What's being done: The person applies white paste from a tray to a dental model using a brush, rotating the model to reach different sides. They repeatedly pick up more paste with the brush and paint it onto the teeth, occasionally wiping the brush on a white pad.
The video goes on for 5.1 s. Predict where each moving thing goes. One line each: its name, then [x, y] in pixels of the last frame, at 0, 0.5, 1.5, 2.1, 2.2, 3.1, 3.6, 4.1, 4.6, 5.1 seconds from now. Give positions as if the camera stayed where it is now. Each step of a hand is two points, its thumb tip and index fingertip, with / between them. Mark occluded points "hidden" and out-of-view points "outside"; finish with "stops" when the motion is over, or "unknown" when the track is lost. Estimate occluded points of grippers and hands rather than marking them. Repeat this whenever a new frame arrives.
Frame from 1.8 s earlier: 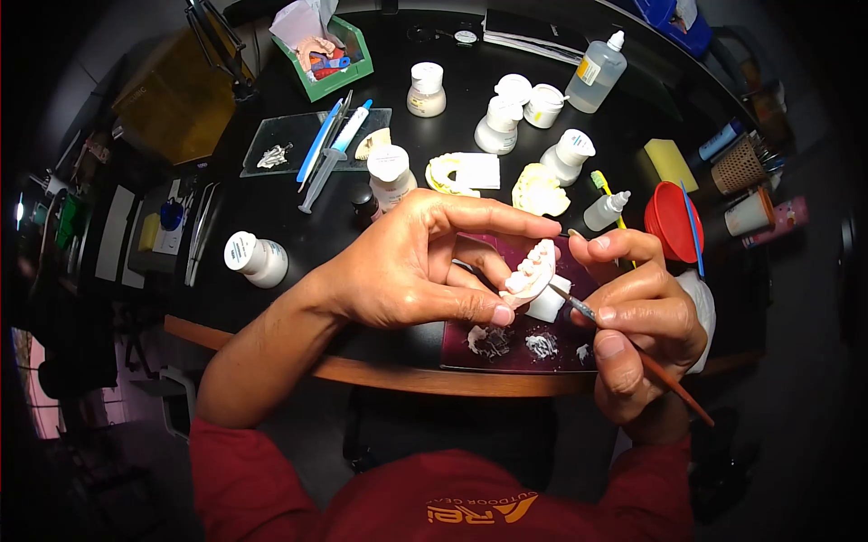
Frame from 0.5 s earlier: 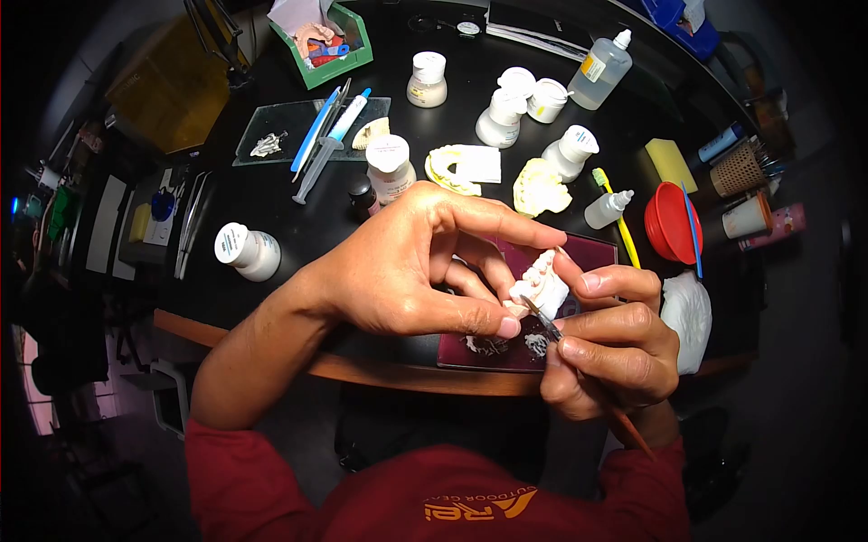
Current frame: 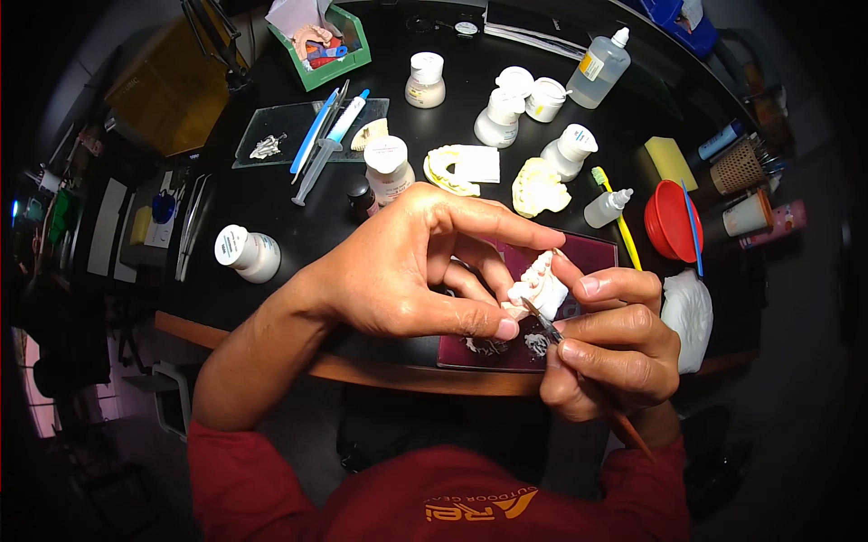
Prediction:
pale pink dental model: [532, 283] [528, 264] [541, 287] [529, 282] stops
wooden-handled paintbrush: [589, 378] [744, 286] [675, 394] [583, 378] [584, 379] [588, 379] [584, 380] stops
left hand: [499, 329]/[549, 242] [512, 314]/[537, 223] [516, 334]/[557, 243] [501, 322]/[546, 246] [500, 324]/[544, 246] [499, 321]/[546, 243] [507, 322]/[552, 252] [508, 321]/[550, 251] [508, 322]/[551, 252] [509, 329]/[553, 254]
right hand: [539, 359]/[557, 346] [712, 241]/[721, 240] [648, 373]/[669, 351] [551, 352]/[561, 343] stops

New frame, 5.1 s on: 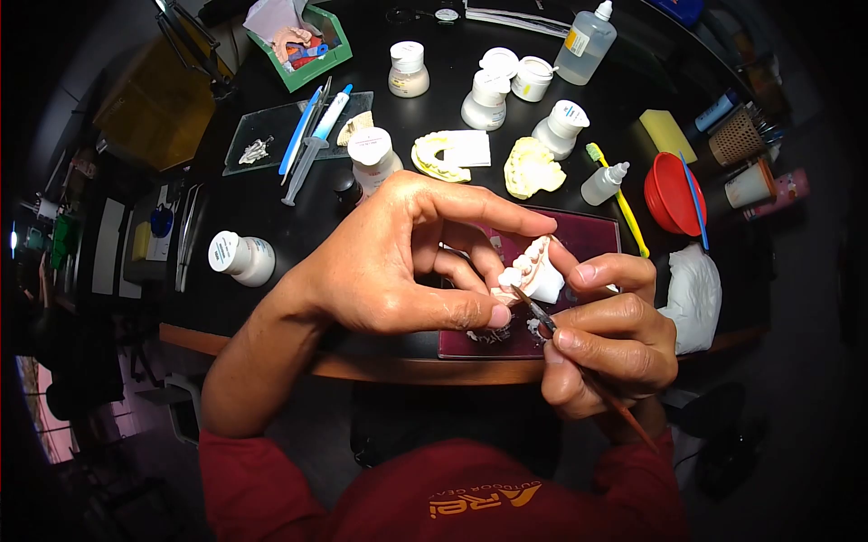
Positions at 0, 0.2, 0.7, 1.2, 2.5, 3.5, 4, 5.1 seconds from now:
pale pink dental model: [525, 270] [524, 269] [516, 243] [518, 253] [529, 269] [525, 286] stops
wooden-handled paintbrush: [585, 370] [585, 370] [666, 373] [647, 384] [655, 387] [579, 381] stops
left hand: [504, 316]/[547, 233] [503, 316]/[548, 232] [512, 292]/[511, 192] [527, 300]/[505, 190] [506, 310]/[531, 218] [499, 319]/[539, 258] [499, 316]/[539, 254] [496, 326]/[538, 255]
right hand: [537, 352]/[552, 335] [541, 348]/[554, 336] [640, 353]/[646, 342] [614, 362]/[622, 360] [629, 374]/[635, 365] [539, 353]/[554, 348] stops

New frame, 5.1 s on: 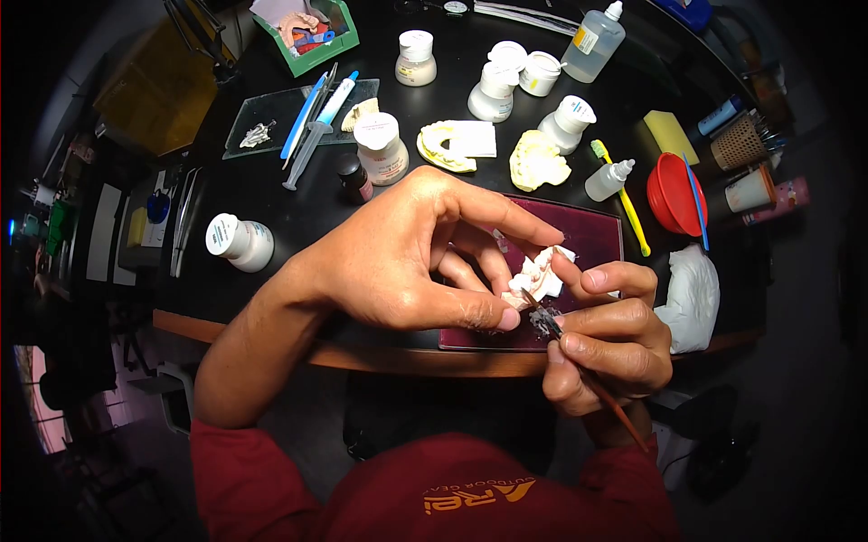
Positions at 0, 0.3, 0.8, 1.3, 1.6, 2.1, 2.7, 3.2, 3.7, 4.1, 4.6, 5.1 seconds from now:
wooden-handled paintbrush: [585, 371] [583, 373] [582, 378] [582, 378] [584, 380] [587, 381] [587, 373] [582, 372] [581, 373] [582, 373] [583, 371] [628, 334]
right hand: [541, 344]/[558, 338] [539, 353]/[555, 344] [539, 363]/[556, 350] [539, 363]/[557, 350] [547, 351]/[562, 353] [546, 354]/[560, 352] [539, 354]/[556, 340] [533, 353]/[552, 340] [531, 362]/[550, 345] [532, 354]/[552, 343] [533, 350]/[551, 340] [579, 328]/[603, 300]

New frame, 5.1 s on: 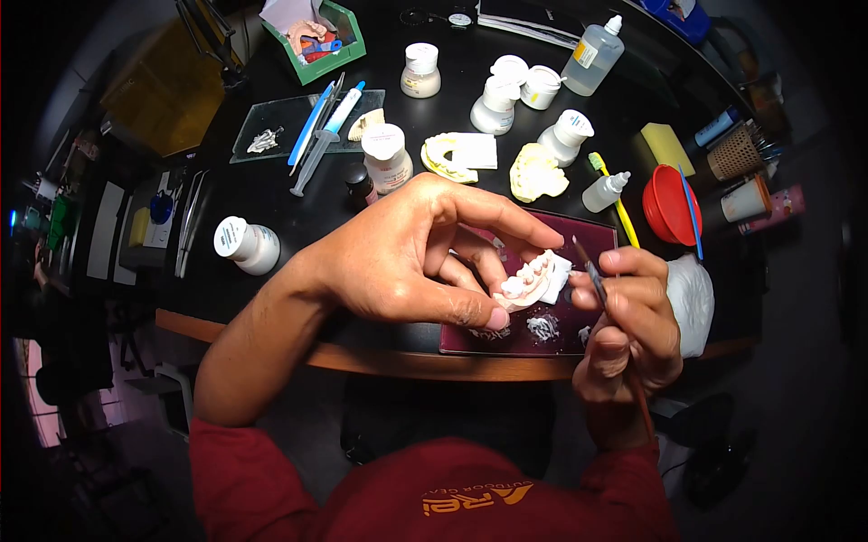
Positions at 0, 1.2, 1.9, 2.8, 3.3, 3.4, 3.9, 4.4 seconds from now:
pale pink dental model: [526, 282] [544, 235] [540, 236] [534, 244] stops
wooden-handled paintbrush: [620, 336] [644, 306] [668, 276] [639, 296] stops
left hand: [494, 319]/[544, 242] [533, 251]/[546, 194] [526, 242]/[542, 205] [518, 245]/[542, 219] stops
right hand: [574, 331]/[597, 304] [625, 316]/[618, 255] [631, 269]/[640, 249] [605, 279]/[616, 274] stops

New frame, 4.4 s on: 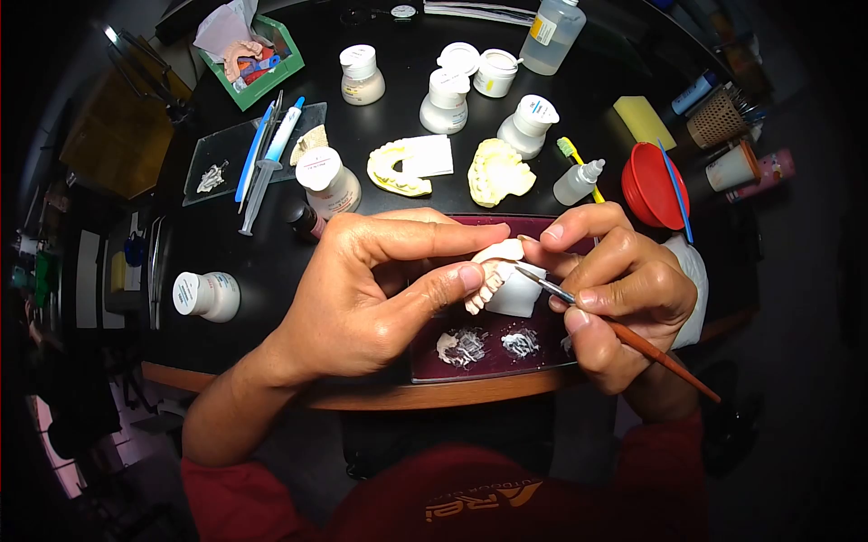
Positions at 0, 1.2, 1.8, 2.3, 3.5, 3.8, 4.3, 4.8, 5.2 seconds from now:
wooden-handled paintbrush: [617, 329] [620, 331] [622, 331] [627, 328] [628, 329] [632, 331] [641, 294] stops
right hand: [577, 308]/[585, 306] [580, 307]/[588, 309] [578, 309]/[588, 308] [583, 306]/[597, 305] [584, 310]/[595, 308] [588, 310]/[600, 309] [594, 281]/[618, 275] stops

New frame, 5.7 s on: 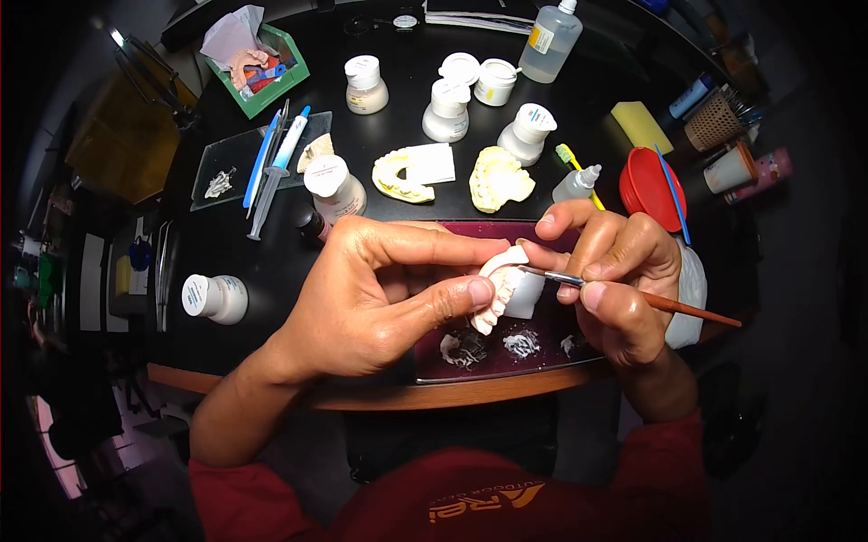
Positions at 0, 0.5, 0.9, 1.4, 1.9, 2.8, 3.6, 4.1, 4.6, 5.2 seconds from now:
right hand: [586, 284]/[606, 280] [587, 296]/[603, 293] [591, 297]/[605, 294] [590, 292]/[608, 293] [601, 300]/[612, 286] [597, 280]/[612, 276] [595, 275]/[609, 271] [594, 275]/[605, 270] stops

